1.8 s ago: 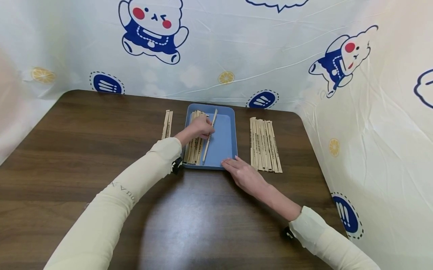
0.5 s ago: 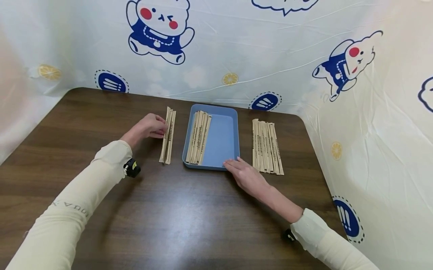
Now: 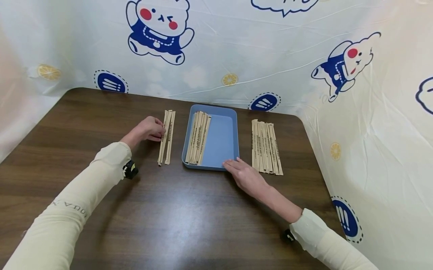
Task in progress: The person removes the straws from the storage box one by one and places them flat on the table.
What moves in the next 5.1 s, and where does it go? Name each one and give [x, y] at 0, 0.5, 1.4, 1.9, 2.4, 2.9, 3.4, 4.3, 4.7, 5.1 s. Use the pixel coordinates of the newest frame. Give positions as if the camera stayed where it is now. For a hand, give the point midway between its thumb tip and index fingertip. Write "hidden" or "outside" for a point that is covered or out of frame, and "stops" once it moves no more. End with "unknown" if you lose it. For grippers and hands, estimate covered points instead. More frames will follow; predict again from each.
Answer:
paper-wrapped straw: hidden hidden hidden hidden hidden [204, 141] [204, 141] [208, 141] [210, 141] [212, 141]
left hand: [158, 130] [158, 128] [188, 122] [204, 130] [205, 135] [202, 132] [204, 132] [205, 133] [206, 136] [207, 137]

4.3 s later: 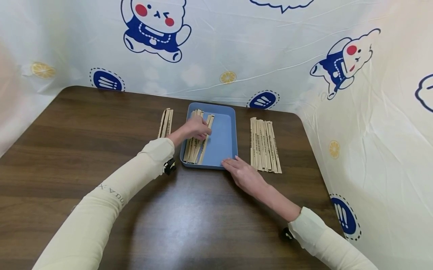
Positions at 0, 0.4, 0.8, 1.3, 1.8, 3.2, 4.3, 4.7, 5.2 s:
paper-wrapped straw: [206, 140] [208, 140] [210, 140] [213, 142] [215, 139] [158, 134] [157, 137] [159, 131] [159, 131]
left hand: [203, 132] [204, 135] [205, 136] [207, 138] [208, 134] [153, 127] [152, 128] [165, 122] [189, 119]

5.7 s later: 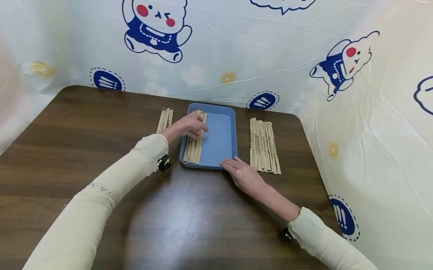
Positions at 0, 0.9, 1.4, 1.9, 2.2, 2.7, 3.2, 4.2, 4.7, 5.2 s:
paper-wrapped straw: [202, 139] [204, 139] [204, 140] [206, 139] [202, 134] [178, 127] [158, 131] [153, 136] [156, 132] [156, 132]
left hand: [198, 124] [199, 132] [198, 133] [198, 132] [192, 125] [173, 115] [154, 119] [150, 125] [153, 121] [179, 117]

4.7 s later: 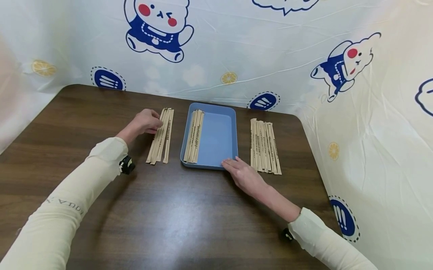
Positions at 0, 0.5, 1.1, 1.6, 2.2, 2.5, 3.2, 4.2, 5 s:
paper-wrapped straw: [200, 138] [200, 138] [200, 138] [200, 138] [205, 139] [207, 140] [208, 140] [180, 123] [158, 131]
left hand: [154, 120] [180, 116] [196, 121] [199, 123] [202, 132] [204, 135] [204, 132] [175, 116] [152, 125]

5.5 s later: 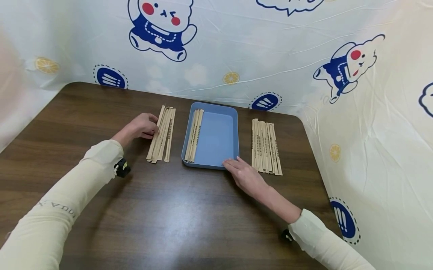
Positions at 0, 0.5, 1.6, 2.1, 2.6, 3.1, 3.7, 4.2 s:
left hand: [150, 125] [151, 126] [185, 119] [197, 124] [200, 128] [198, 129] [201, 134] [205, 131]

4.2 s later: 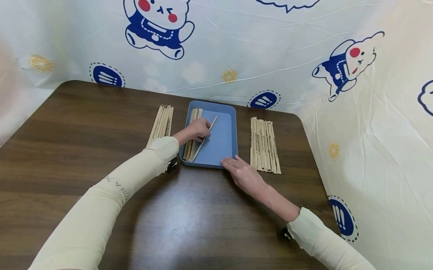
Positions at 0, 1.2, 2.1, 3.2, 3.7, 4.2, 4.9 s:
paper-wrapped straw: [204, 139] [168, 125] [148, 132] [152, 126] stops
left hand: [203, 130] [163, 113] [146, 121] [166, 116] [191, 120] [198, 122] [199, 124]

